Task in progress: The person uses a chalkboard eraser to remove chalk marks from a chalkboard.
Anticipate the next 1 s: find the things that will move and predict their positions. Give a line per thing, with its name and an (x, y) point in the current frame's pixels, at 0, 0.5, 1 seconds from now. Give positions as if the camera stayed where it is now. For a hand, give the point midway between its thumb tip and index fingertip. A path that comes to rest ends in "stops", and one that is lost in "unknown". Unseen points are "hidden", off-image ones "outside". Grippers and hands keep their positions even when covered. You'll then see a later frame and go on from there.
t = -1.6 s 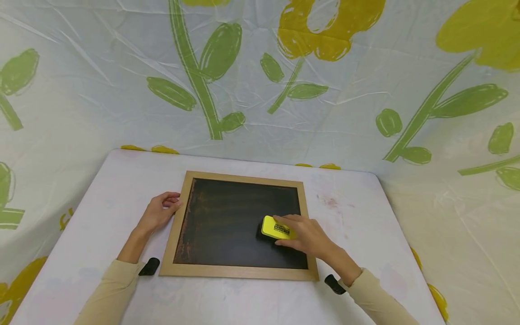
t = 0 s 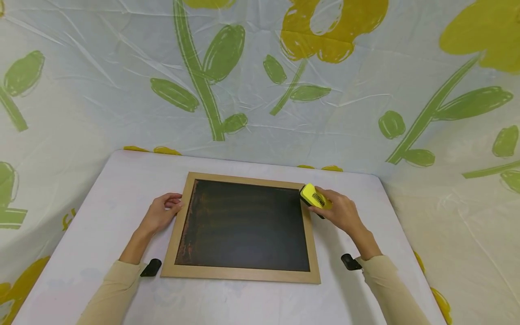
yellow and black chalkboard eraser: (315, 200) (326, 197) (331, 200)
right hand: (322, 199) (334, 196) (340, 199)

